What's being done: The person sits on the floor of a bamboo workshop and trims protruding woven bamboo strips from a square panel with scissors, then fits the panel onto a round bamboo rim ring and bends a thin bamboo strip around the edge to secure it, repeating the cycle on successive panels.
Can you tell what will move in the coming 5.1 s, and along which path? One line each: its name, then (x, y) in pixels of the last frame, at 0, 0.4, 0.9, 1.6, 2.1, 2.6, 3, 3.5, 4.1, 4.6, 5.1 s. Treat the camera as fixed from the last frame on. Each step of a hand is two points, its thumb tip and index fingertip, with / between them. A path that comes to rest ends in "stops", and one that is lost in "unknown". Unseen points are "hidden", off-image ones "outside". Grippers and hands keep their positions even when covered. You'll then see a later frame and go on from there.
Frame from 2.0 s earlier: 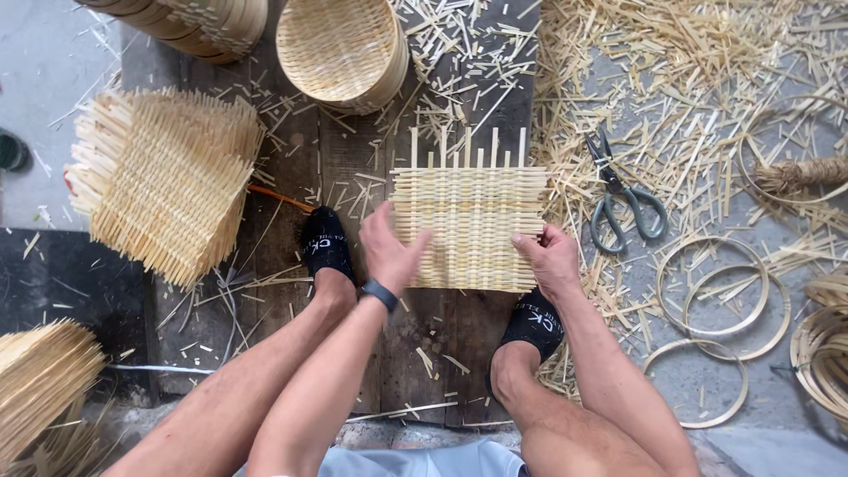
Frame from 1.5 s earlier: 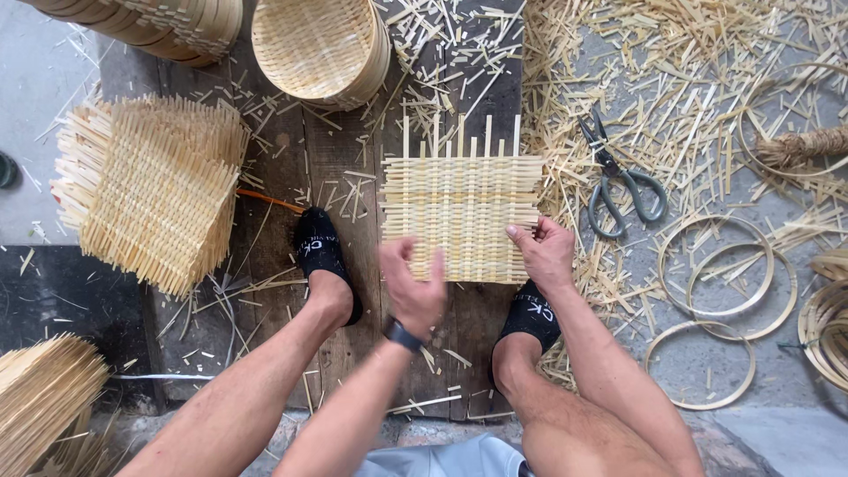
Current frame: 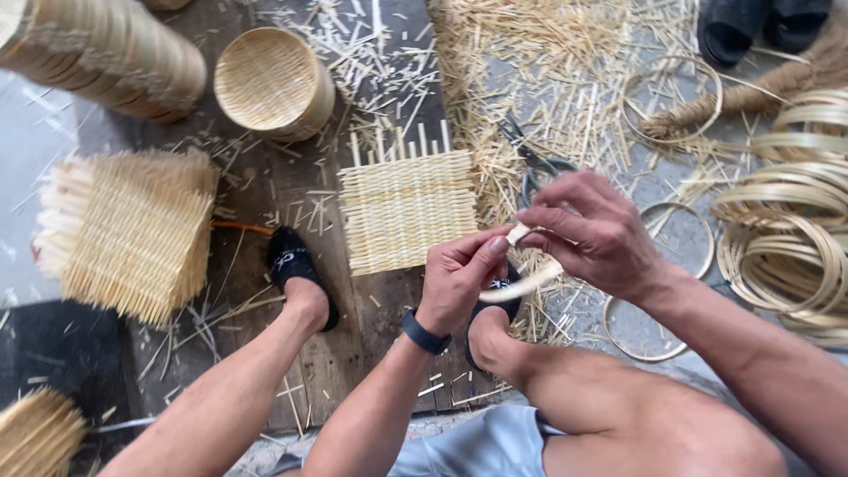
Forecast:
bamboo rim ring: (527, 262) (493, 325) (409, 189) (416, 213) (412, 215) (411, 212) (412, 215) (407, 217) (407, 215) (415, 211) (416, 216)
left hand: (501, 239)/(514, 225) (411, 207)/(417, 270) (318, 205)/(339, 203) (358, 208)/(352, 199) (365, 217)/(360, 209) (364, 213)/(360, 205) (367, 215)/(362, 212) (365, 217)/(360, 215) (365, 214)/(356, 208) (397, 173)/(400, 168) (398, 173)/(400, 166)
right hand: (528, 243)/(530, 214) (443, 267)/(427, 255) (487, 159)/(465, 190) (464, 203)/(465, 198) (458, 202)/(463, 199) (458, 202)/(461, 197) (455, 204)/(461, 199) (449, 198)/(452, 191) (435, 215)/(437, 181) (388, 267)/(386, 214) (393, 266)/(389, 216)

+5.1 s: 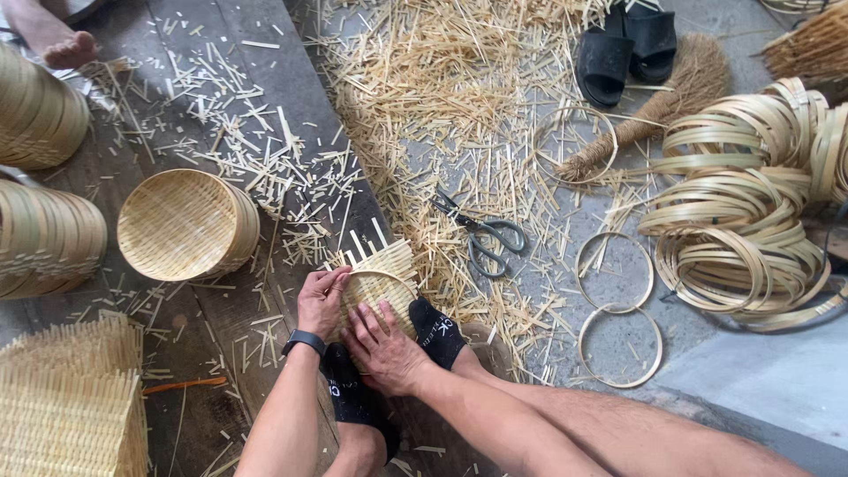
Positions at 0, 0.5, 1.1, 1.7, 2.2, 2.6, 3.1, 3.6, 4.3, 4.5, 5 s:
woven bamboo panel: (375, 305) (370, 317) (372, 320) (386, 327) (385, 328) (381, 329) (380, 329) (387, 324) (379, 323) stops
large metal scissors: (474, 229) (474, 229) (474, 229) (479, 231) (490, 259) (470, 297) (462, 311) (447, 283) (454, 275) (448, 280) (444, 280)
left hand: (345, 277)/(346, 268) (344, 277)/(347, 270) (353, 286)/(328, 274) (398, 376)/(402, 354) (413, 311)/(353, 294) (414, 360)/(398, 294) (416, 336)/(361, 303) (428, 334)/(393, 292) (421, 330)/(362, 296) (422, 342)/(389, 291) (416, 344)/(399, 298)
right hand: (365, 378)/(348, 328) (351, 307)/(355, 272) (372, 252)/(377, 265) (510, 273)/(515, 256) (495, 292)/(495, 286) (459, 319)/(464, 321) (457, 326)/(479, 313) (462, 285)/(472, 273) (466, 277)/(480, 266) (463, 290)/(476, 269) (469, 275)/(471, 267)

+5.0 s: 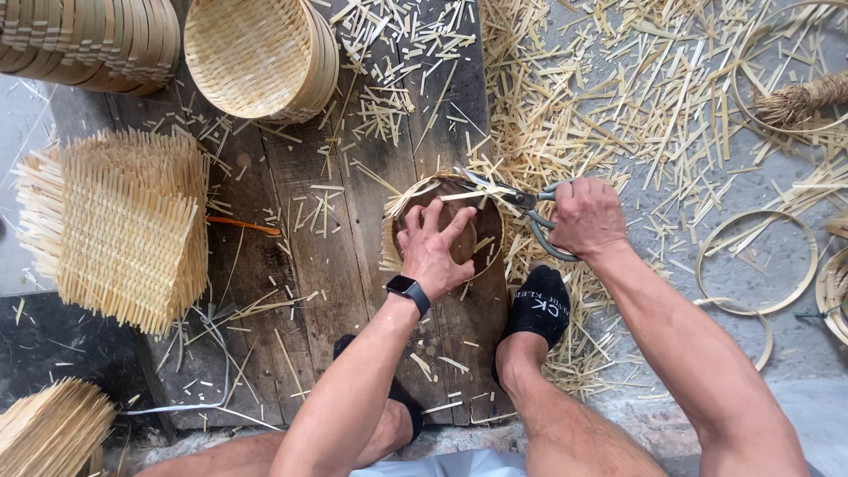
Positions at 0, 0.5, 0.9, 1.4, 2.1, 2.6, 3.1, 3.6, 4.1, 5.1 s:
woven bamboo panel: (447, 228) (448, 234) (449, 233) (457, 235) (456, 238) (453, 239) (463, 244) (465, 245) (463, 245) (452, 241)
bamboo rim ring: (447, 228) (448, 234) (449, 233) (457, 235) (456, 238) (453, 239) (463, 244) (465, 245) (463, 245) (452, 241)
large metal scissors: (531, 204) (537, 205) (530, 207) (516, 207) (511, 210) (527, 194) (601, 164) stops
round dark wooden mold: (448, 231) (448, 238) (448, 235) (455, 239) (454, 240) (452, 242) (456, 249) (458, 246) (461, 240) (462, 233)
left hand: (475, 266)/(473, 211) (460, 277)/(480, 230) (482, 259)/(433, 197) (459, 277)/(473, 210) (480, 266)/(466, 203) (469, 277)/(478, 213) (439, 188)/(430, 188) (410, 203)/(401, 196) (416, 243)/(417, 242) (443, 279)/(421, 241)
right hand: (564, 208)/(570, 200) (558, 210)/(574, 199) (550, 214)/(569, 201) (557, 214)/(568, 197) (536, 215)/(566, 201) (546, 212)/(567, 215) (501, 233)/(507, 227) (503, 261)/(510, 263) (509, 250)/(508, 254) (509, 252)/(531, 233)

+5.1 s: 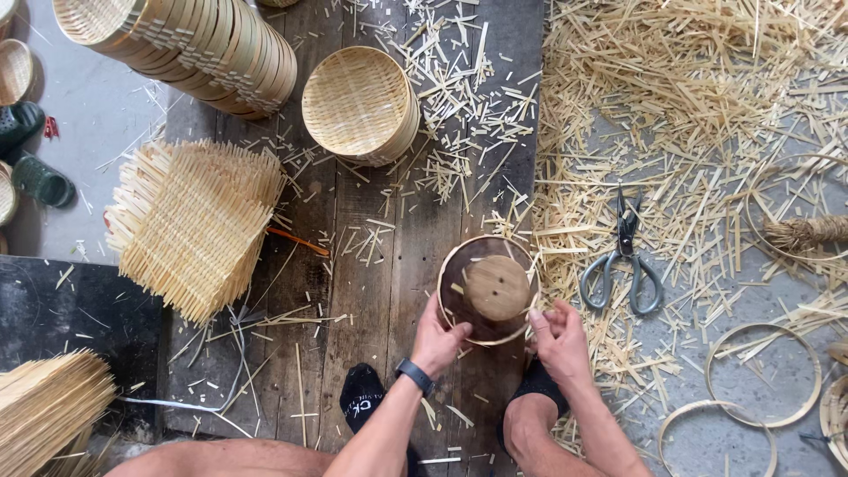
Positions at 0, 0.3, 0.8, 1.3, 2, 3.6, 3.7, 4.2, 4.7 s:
woven bamboo panel: (488, 290) (513, 285) (500, 261) (300, 127) stops
woven bamboo panel: (196, 236) (196, 236) (196, 236) (196, 236) (196, 236) (236, 194) (416, 260) (459, 282) (464, 283)
bamboo rim ring: (488, 290) (513, 285) (500, 261) (300, 127) stops
round dark wooden mold: (493, 288) (528, 310) (603, 337) (601, 353) (565, 345) (465, 280) hidden hidden hidden
left hand: (468, 327)/(454, 287) (510, 307)/(499, 272) (464, 271)/(455, 275) (458, 157)/(465, 114) (382, 154)/(392, 123) (272, 307)/(271, 276) (409, 325)/(419, 305) (415, 284)/(407, 275) (394, 279)/(342, 258)
right hand: (533, 314)/(554, 302) (498, 322)/(535, 290) (636, 372)/(622, 332) (634, 383)/(627, 344) (594, 367)/(585, 331) (547, 303)/(525, 298) (552, 295)/(523, 288) (501, 287)/(509, 278) (613, 303)/(633, 300)

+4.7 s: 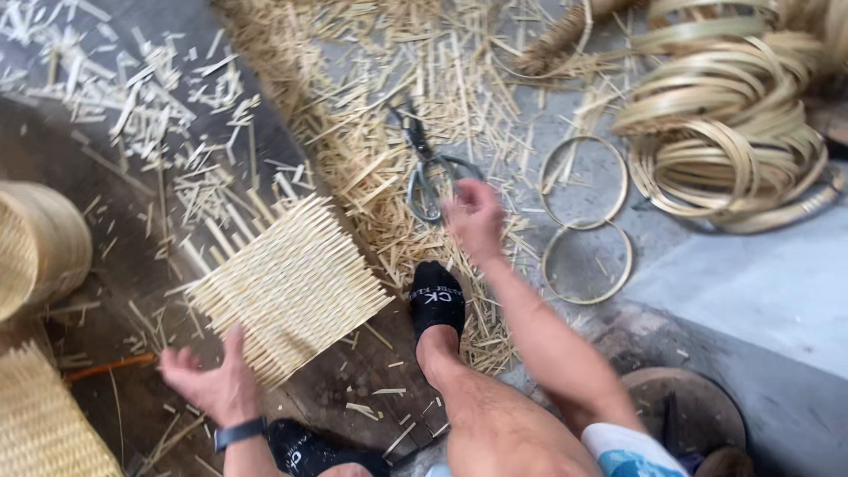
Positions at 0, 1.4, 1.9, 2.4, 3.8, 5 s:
woven bamboo panel: (289, 289) (289, 289) (289, 289) (289, 289) (286, 289) (313, 279)
bamboo rim ring: (584, 182) (339, 254) (316, 264) (331, 255) (359, 224) (376, 246)
left hand: (238, 329)/(169, 350) (131, 331)/(166, 357) (177, 335)/(207, 326) (254, 302)/(247, 297) (244, 261)/(240, 251) (265, 225)/(272, 223)
right hand: (443, 208)/(458, 193) (321, 240)/(351, 287) (334, 257)/(331, 255) (345, 242)/(346, 232) (322, 297)/(300, 256) (292, 214)/(298, 222)

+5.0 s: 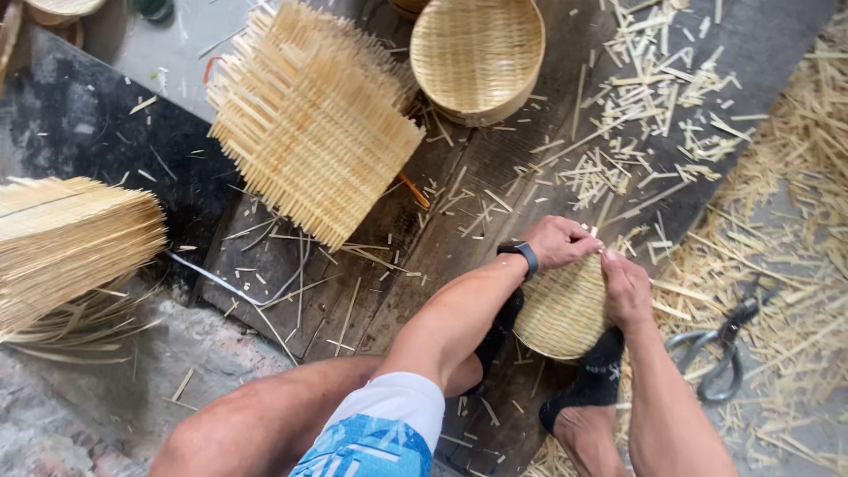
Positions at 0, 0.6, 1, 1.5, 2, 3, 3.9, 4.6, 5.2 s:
woven bamboo panel: (567, 302) (591, 309) (567, 312) (574, 315) (580, 311) (569, 309) (572, 316) (567, 312) (567, 310)
bamboo rim ring: (567, 305) (591, 308) (567, 312) (575, 316) (580, 311) (569, 309) (573, 317) (569, 313) (568, 311)
large metal scissors: (725, 335) (725, 335) (716, 338) (670, 380) (657, 338) (654, 331) (650, 325) stops
round dark wooden mold: hidden (601, 292) (573, 310) (576, 316) (583, 311) (572, 310) (578, 317) (573, 314) (572, 313)
left hand: (605, 245)/(596, 241) (576, 333)/(599, 326) (589, 336)/(575, 283) (561, 363)/(619, 333) (588, 360)/(609, 297) (560, 349)/(602, 294) (596, 352)/(584, 280) (566, 354)/(614, 314) (581, 359)/(612, 299)
right hand: (608, 251)/(595, 253) (759, 430)/(771, 430) (667, 359)/(717, 365) (657, 391)/(683, 387) (664, 357)/(683, 363) (664, 343)/(680, 344) (653, 351)/(685, 340) (659, 345)/(681, 342) (665, 340)/(677, 339)

